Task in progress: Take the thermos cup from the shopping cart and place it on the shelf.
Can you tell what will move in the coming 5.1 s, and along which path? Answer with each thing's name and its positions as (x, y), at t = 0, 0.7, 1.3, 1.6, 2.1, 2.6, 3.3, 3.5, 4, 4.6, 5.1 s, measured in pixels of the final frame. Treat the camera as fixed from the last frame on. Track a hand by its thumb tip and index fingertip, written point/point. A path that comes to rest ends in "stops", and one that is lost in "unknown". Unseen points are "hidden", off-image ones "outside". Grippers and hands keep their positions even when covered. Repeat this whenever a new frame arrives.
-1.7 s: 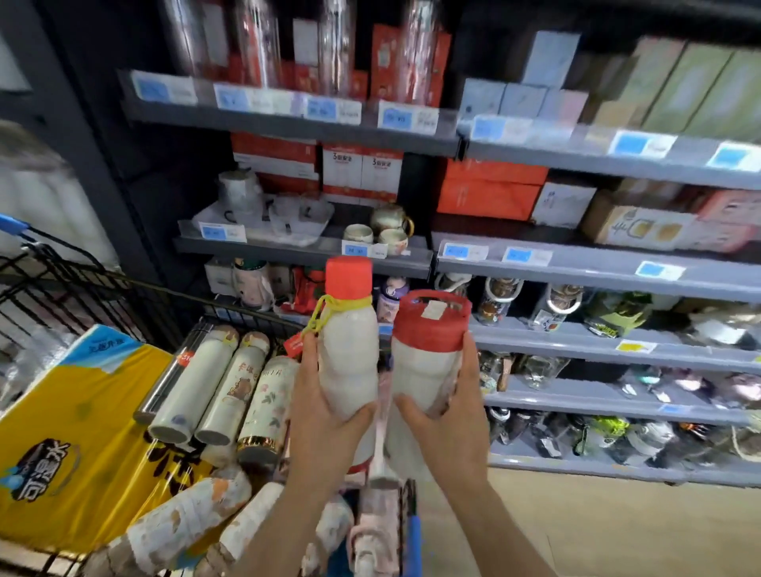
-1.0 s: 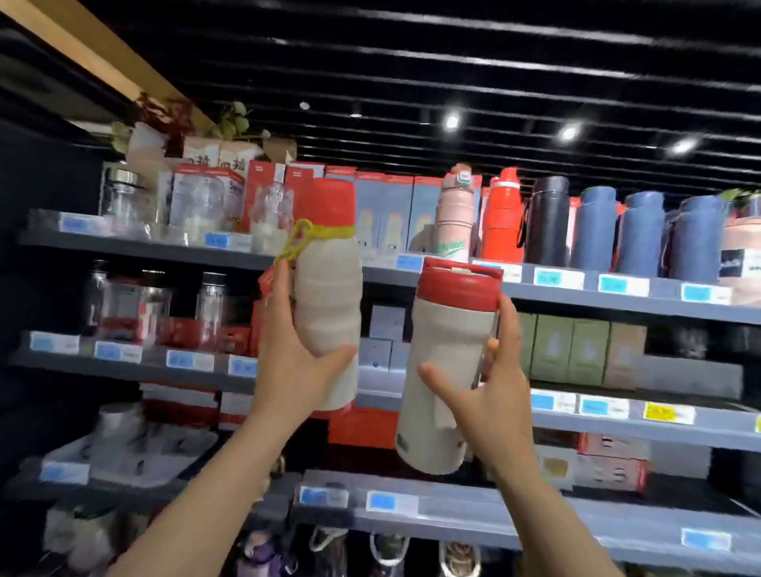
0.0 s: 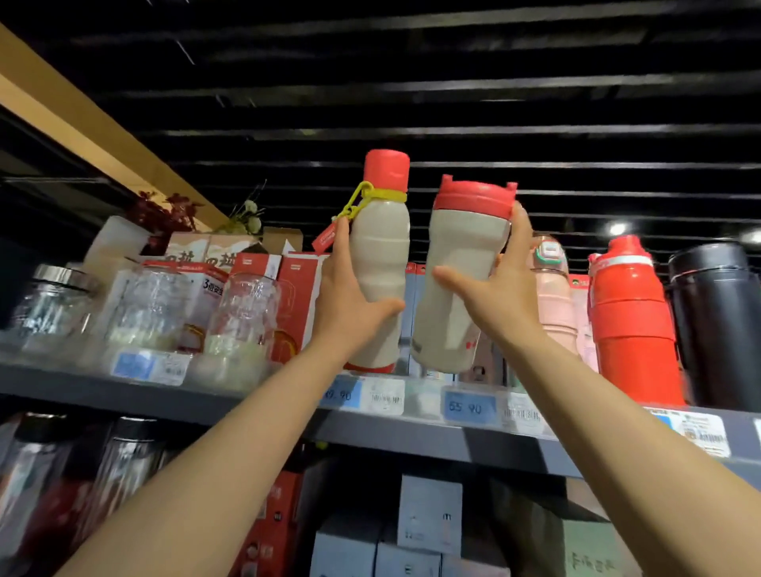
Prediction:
white bottle with red cap and yellow strap: (378, 259) (391, 301) (384, 307) (382, 307) (382, 310) (384, 313) (384, 313) (384, 313) (384, 313) hidden hidden
white tumbler with wide red lid: (460, 274) (442, 319) (444, 322) (449, 321) (449, 325) (451, 326) (451, 326) (451, 326) (451, 326) hidden hidden
left hand: (402, 300)/(341, 213) (406, 332)/(368, 255) (407, 331)/(362, 260) (400, 339)/(362, 265) (389, 339)/(359, 283) (400, 345)/(384, 310) (520, 517)/(494, 433) outside unknown
right hand: (434, 269)/(509, 198) (433, 313)/(481, 254) (421, 333)/(474, 263) (427, 338)/(475, 262) (427, 344)/(466, 280) (436, 354)/(459, 314) (608, 544)/(580, 459) outside unknown

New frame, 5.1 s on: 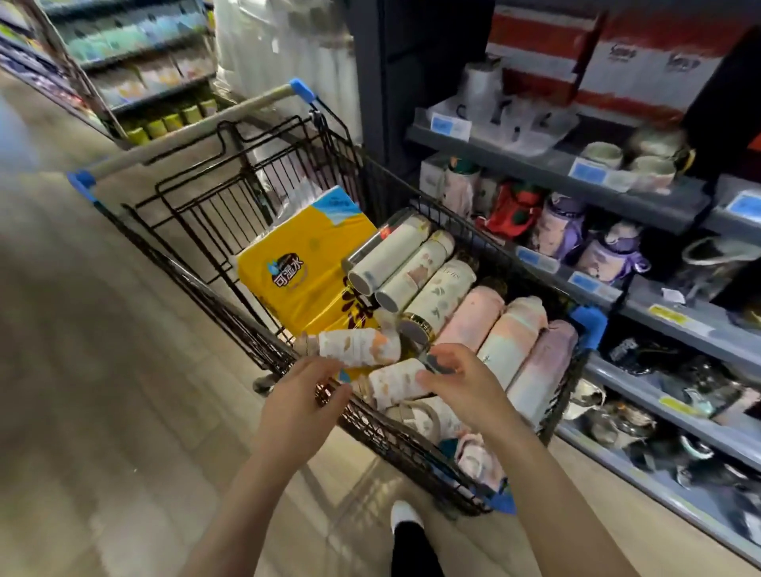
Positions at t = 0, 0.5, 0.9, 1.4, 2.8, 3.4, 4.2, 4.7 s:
plain cream thermos with tan lid: (389, 255) (389, 255) (389, 255) (400, 246) (342, 223) (340, 233) (348, 220) (478, 215)
cream cartoon thermos with tan lid: (415, 271) (415, 271) (415, 271) (415, 271) (416, 266) (411, 270) (406, 268) (567, 258)
left hand: (349, 383)/(348, 366) (393, 297)/(393, 283) (401, 259)/(400, 231) (405, 262)/(402, 231) (342, 248)/(338, 211) (342, 258)/(339, 223) (349, 242)/(340, 205) (480, 254)/(469, 197)
right hand: (417, 367)/(427, 345) (450, 289)/(457, 282) (430, 294)/(442, 291) (406, 284)/(425, 283) (396, 265)/(426, 244) (392, 270)/(427, 249) (387, 264)/(433, 243) (533, 256)/(623, 227)

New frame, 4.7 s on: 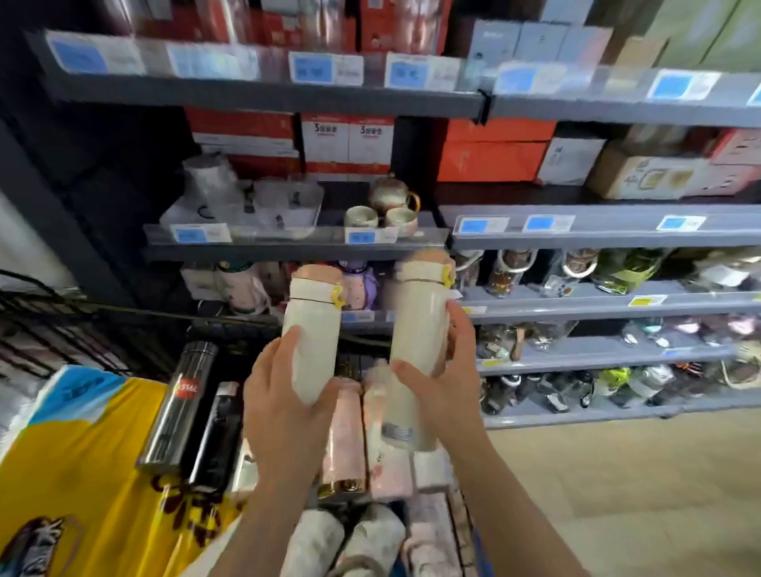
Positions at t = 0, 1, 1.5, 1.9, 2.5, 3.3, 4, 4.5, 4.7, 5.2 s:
plain cream thermos with tan lid: (310, 343) (607, 203) (593, 29) outside outside outside outside outside outside outside
cream cartoon thermos with tan lid: (419, 347) (720, 222) (720, 70) (742, 15) outside outside outside outside (611, 14) (611, 14)
left hand: (337, 382)/(292, 332) (639, 236)/(639, 173) (598, 78)/outside (597, 25)/outside (586, 18)/outside (576, 29)/outside (559, 35)/outside (562, 39)/outside (569, 36)/outside (576, 150)/(556, 132)
right hand: (392, 362)/(444, 301) (700, 235)/outside (695, 82)/outside (716, 24)/outside outside (591, 17)/outside (582, 27)/outside (578, 26)/outside (588, 40)/outside (597, 148)/(597, 114)

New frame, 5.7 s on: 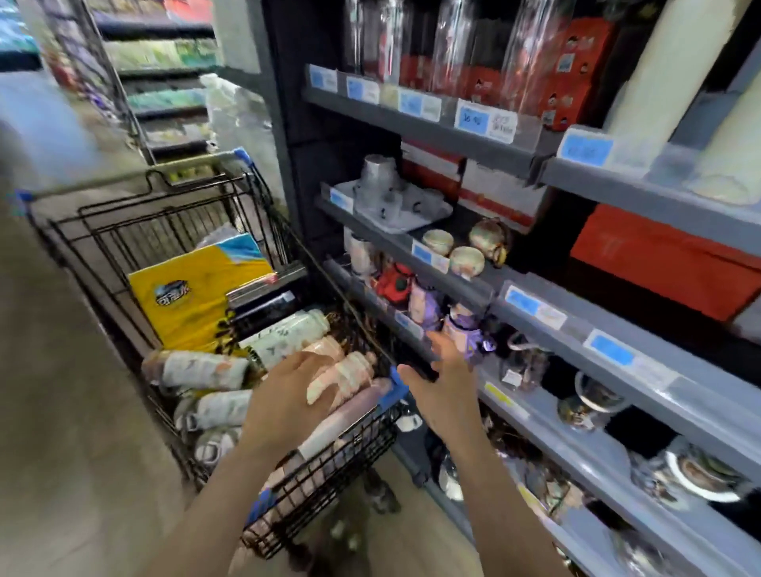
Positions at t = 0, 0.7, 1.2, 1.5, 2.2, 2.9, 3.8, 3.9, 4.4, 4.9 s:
white floral thermos with gold cap: (288, 338) (288, 338) (291, 332) (291, 331) (225, 300) (219, 310) (365, 324) (442, 345) outside outside
pink floral thermos with gold cap: (321, 353) (321, 353) (321, 353) (321, 353) (299, 364) (279, 356) (531, 387) (668, 444) hidden outside
left hand: (339, 382)/(333, 362) (246, 349)/(251, 327) (294, 352)/(301, 319) (292, 349)/(299, 317) (222, 322)/(229, 290) (220, 331)/(224, 298) (386, 387)/(364, 289) (467, 422)/(447, 294) outside outside
right hand: (400, 363)/(425, 329) (276, 372)/(306, 362) (286, 364)/(314, 356) (287, 364)/(316, 353) (274, 365)/(312, 347) (249, 364)/(290, 339) (438, 396)/(609, 390) (535, 451)/outside unknown

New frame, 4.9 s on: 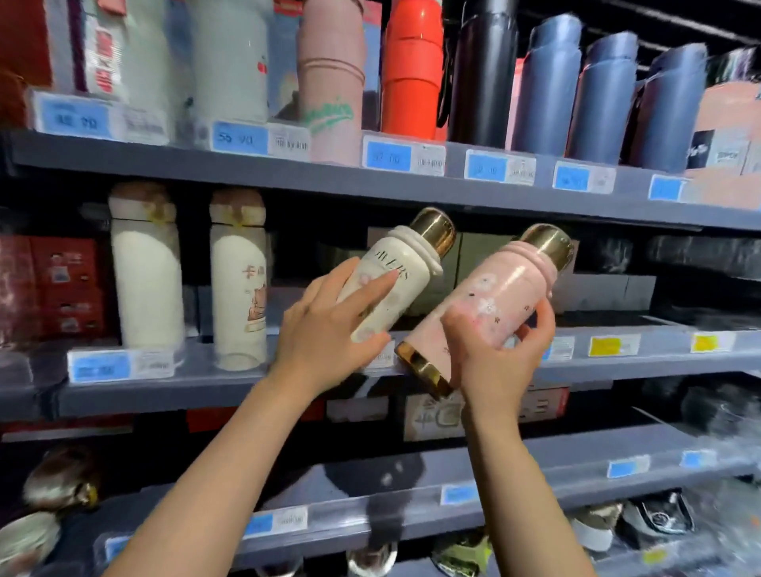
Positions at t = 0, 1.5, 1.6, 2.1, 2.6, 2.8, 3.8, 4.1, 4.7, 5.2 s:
white floral thermos with gold cap: (386, 285) (396, 274) (392, 275) (380, 277) (371, 278) (369, 278) (367, 278) (360, 279) (362, 279) (351, 279)
pink floral thermos with gold cap: (485, 309) (468, 275) (465, 276) (451, 281) stops
left hand: (388, 336)/(391, 271) (399, 305)/(407, 254) (399, 305)/(405, 255) (387, 305)/(392, 256) (384, 297)/(385, 249) (381, 297)/(377, 246) (365, 287)/(355, 240) (363, 299)/(353, 245) (360, 304)/(353, 244) (358, 313)/(337, 252)
right hand: (451, 315)/(534, 287) (425, 293)/(496, 256) (424, 297)/(491, 256) (412, 307)/(466, 256) (413, 314)/(466, 256) (415, 314)/(467, 253) (366, 280)/(382, 251) (355, 289)/(379, 252) (355, 296)/(397, 257) (351, 307)/(374, 252)

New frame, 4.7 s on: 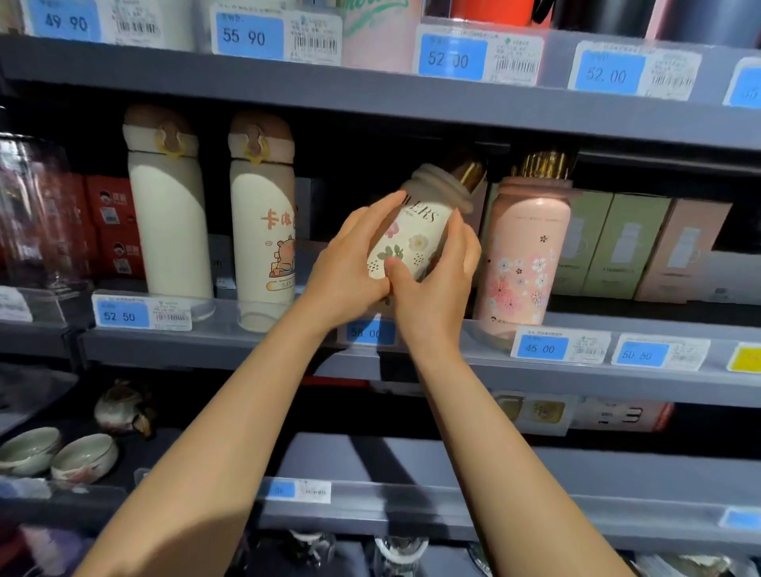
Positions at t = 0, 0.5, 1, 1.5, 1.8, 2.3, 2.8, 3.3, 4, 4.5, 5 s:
white floral thermos with gold cap: (410, 238) (397, 237) (381, 238) (386, 235) (386, 235) hidden hidden hidden hidden hidden hidden
left hand: (402, 269)/(398, 192) (397, 280)/(375, 200) (386, 290)/(363, 204) (264, 390)/(272, 378) outside unknown
right hand: (396, 258)/(455, 211) (390, 272)/(424, 203) (383, 270)/(410, 198) (348, 383)/(344, 368) outside outside outside outside outside outside outside

